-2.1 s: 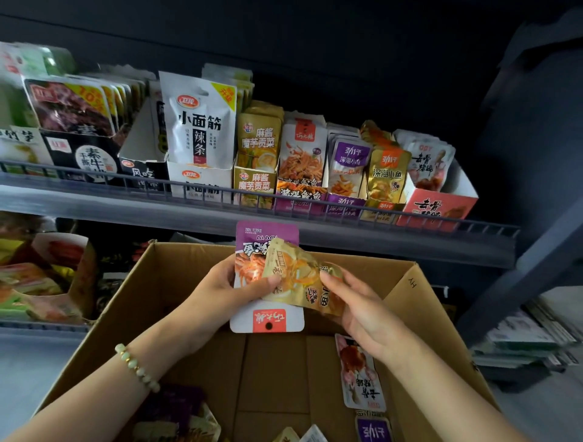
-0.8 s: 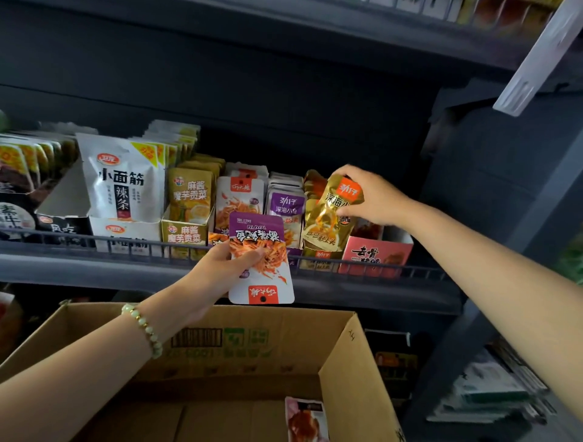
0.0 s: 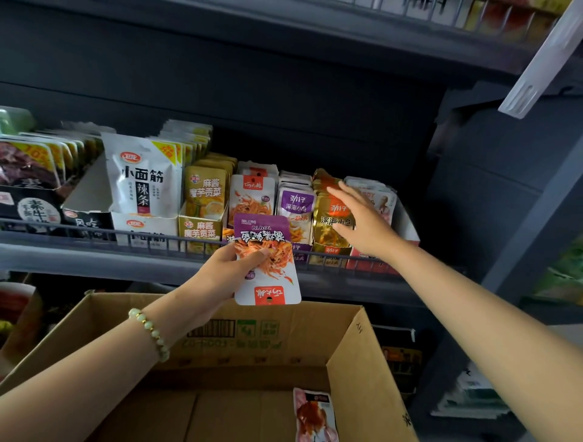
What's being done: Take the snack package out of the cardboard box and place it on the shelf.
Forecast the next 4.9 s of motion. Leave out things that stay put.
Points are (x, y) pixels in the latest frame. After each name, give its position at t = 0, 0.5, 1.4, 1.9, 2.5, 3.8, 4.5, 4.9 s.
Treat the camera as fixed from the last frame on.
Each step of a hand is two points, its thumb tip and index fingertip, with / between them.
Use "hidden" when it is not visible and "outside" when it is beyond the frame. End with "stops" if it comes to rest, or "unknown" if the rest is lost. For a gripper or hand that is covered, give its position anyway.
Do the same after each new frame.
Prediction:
white and purple squid snack packet: (265, 260) (236, 282) (259, 182) (250, 209) stops
gold fish snack packet: hidden hidden hidden hidden hidden (131, 421) (208, 329) (220, 349)
white and purple squid snack packet: hidden hidden hidden hidden hidden (168, 432) (209, 370) (205, 388)
gold fish snack packet: hidden hidden hidden hidden hidden outside (197, 391) (187, 401)
left hand: (270, 243)/(269, 244) (221, 232)/(226, 243) (235, 239)/(244, 216) (236, 238)/(244, 219) (85, 374)/(124, 326) (35, 411)/(73, 356) (199, 328)/(195, 332) (207, 333)/(202, 318)
right hand: (334, 222)/(327, 187) (246, 265)/(240, 259) (278, 170)/(277, 166) (255, 192)/(253, 174) (198, 367)/(192, 356) (167, 390)/(169, 388) (234, 349)/(254, 307) (215, 345)/(228, 326)

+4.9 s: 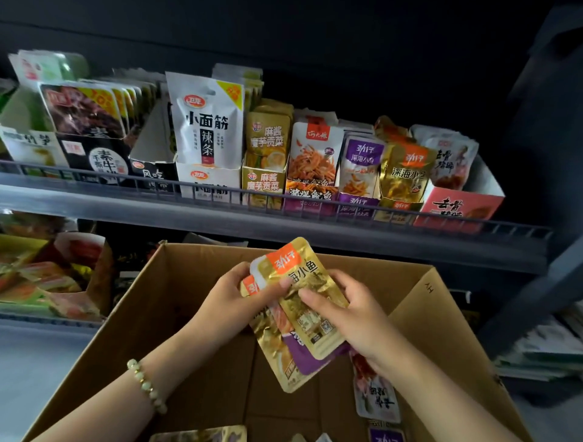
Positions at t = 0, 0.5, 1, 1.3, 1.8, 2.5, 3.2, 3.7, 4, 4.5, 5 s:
gold fish snack packet: (309, 297) (313, 286) (308, 284) (299, 285) (322, 306) (443, 155) (408, 177) stops
white and purple squid snack packet: (291, 333) (278, 297) (283, 295) (273, 298) (287, 309) (340, 211) (344, 232) (323, 249) (309, 233) (316, 205) (345, 133)
gold fish snack packet: (276, 343) (263, 318) (257, 297) (256, 315) (269, 324) (308, 212) (318, 231) (288, 241) (262, 258) (238, 234) (229, 235)
white and purple squid snack packet: hidden hidden hidden hidden (255, 347) (299, 243) (307, 259) (275, 252) (247, 262) (254, 209) (239, 223)
left hand: (291, 282)/(279, 268) (295, 295)/(302, 292) (286, 282)/(297, 276) (292, 294)/(293, 289) (306, 327)/(304, 303) (346, 206)/(336, 204) (351, 227)/(340, 219) (330, 249)/(316, 227) (296, 269)/(296, 243) (268, 240)/(273, 221) (253, 224)/(250, 220)
right hand: (300, 293)/(303, 277) (312, 279)/(298, 281) (312, 274)/(293, 256) (311, 276)/(314, 256) (321, 278)/(316, 263) (466, 149)/(472, 132) (418, 170)/(415, 143) (324, 224)/(323, 201) (323, 203)/(320, 197) (322, 194)/(318, 186) (360, 115)/(364, 105)

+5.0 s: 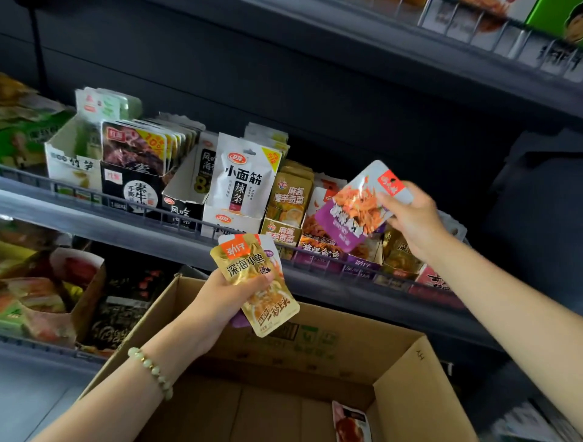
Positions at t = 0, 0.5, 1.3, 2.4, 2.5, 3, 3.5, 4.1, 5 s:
white and purple squid snack packet: (362, 206) (331, 217) (328, 217) (328, 217) (328, 217) (328, 217) (328, 217) (328, 217) hidden
gold fish snack packet: (255, 284) (262, 292) (300, 301) (427, 240) (416, 243) (400, 251) (407, 243) stops
white and purple squid snack packet: (261, 272) (267, 275) (269, 299) (346, 285) (347, 285) (351, 287) (355, 303) (341, 278) (328, 221)
left hand: (275, 275)/(271, 270) (280, 281)/(278, 277) (310, 318)/(298, 288) (370, 286)/(355, 274) (369, 284)/(355, 272) (374, 287)/(359, 274) (372, 289)/(365, 287) (343, 312)/(335, 311) (324, 259)/(319, 229)
right hand: (375, 193)/(380, 186) (335, 204)/(338, 196) (293, 277)/(305, 258) (442, 235)/(444, 219) (433, 236)/(434, 215) (410, 254)/(410, 231) (376, 260)/(369, 243) (361, 256)/(353, 249) (332, 205)/(331, 193)

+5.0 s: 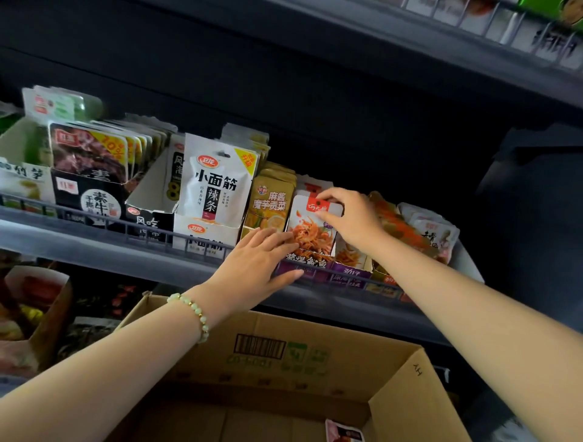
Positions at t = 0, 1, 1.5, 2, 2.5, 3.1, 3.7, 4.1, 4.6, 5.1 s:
white and purple fish snack packet: hidden outside outside outside (293, 361) (301, 402) (292, 409) (307, 380) (318, 352) (408, 234)
yellow konjac snack packets: hidden outside outside outside (267, 372) outside (261, 376) (253, 364) (246, 343) (275, 253)
left hand: (308, 271)/(303, 237) outside/(153, 414) outside/(148, 404) outside/(175, 351) (255, 352)/(253, 349) (288, 393)/(324, 439) outside/(285, 410) (287, 410)/(286, 376) (277, 362)/(275, 349) (295, 269)/(292, 260)
right hand: (317, 209)/(316, 197) outside outside outside (327, 382)/(314, 361) (315, 390)/(310, 352) (297, 390)/(305, 349) (327, 367)/(314, 346) (339, 343)/(337, 326) (419, 221)/(424, 218)

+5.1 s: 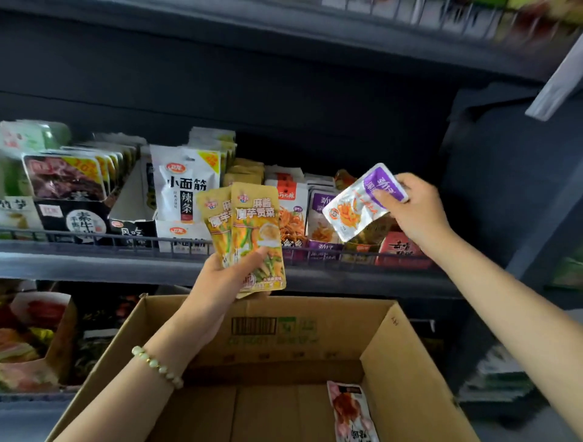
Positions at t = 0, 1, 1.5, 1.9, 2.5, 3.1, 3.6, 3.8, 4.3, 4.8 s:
white and purple fish snack packet: (364, 202) (327, 219) stops
yellow konjac snack packets: (246, 238) (263, 255) (267, 234) (266, 206) (241, 202) stops
gold fish snack packet: outside outside outside outside outside outside outside outside outside (255, 418)
white and purple fish snack packet: outside outside outside outside outside outside outside outside outside (265, 357)
white and purple fish snack packet: hidden hidden hidden hidden hidden hidden outside outside outside (280, 311)
left hand: (266, 248)/(263, 241) (272, 266)/(277, 271) (257, 274)/(262, 266) (229, 247)/(235, 232) (241, 246)/(237, 209) (268, 338)/(271, 307) outside outside outside (269, 336)/(259, 335)
right hand: (373, 190)/(378, 187) (300, 173)/(297, 167) (266, 218)/(274, 178) (268, 201)/(276, 174) (237, 202)/(227, 168) (308, 311)/(296, 295) outside/(342, 414) outside/(342, 413) outside/(343, 415) (291, 320)/(279, 322)

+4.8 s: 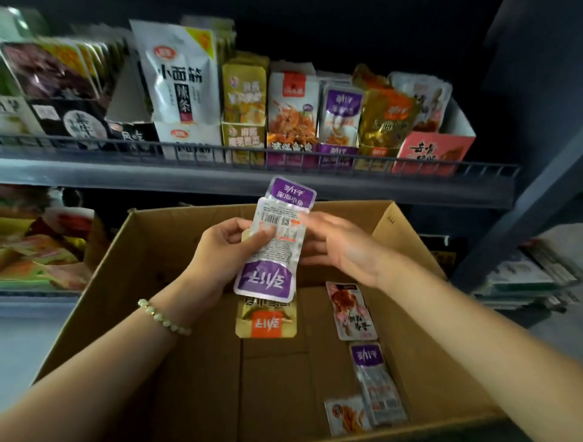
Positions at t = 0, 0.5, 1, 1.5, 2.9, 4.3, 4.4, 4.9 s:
gold fish snack packet: (267, 305) (284, 275) (293, 206) (279, 212) (389, 119) (381, 113) stops
white and purple fish snack packet: (272, 250) (256, 228) (212, 214) (251, 226) (337, 164) (298, 258) (300, 251) (286, 256)
white and purple fish snack packet: (286, 208) (230, 194) (188, 183) (244, 190) (326, 137) (265, 236) (262, 237) (274, 236)
left hand: (276, 230)/(266, 232) (245, 211)/(248, 206) (199, 200)/(212, 198) (260, 207)/(267, 202) (340, 146)/(337, 145) (276, 225)/(286, 231) (286, 238)/(286, 230) (275, 214)/(294, 227)
right hand: (297, 214)/(286, 221) (261, 253)/(260, 247) (300, 211)/(296, 204) (300, 209)/(286, 211) (390, 118)/(388, 103) (291, 217)/(295, 212) (291, 209)/(299, 204) (290, 222)/(274, 212)

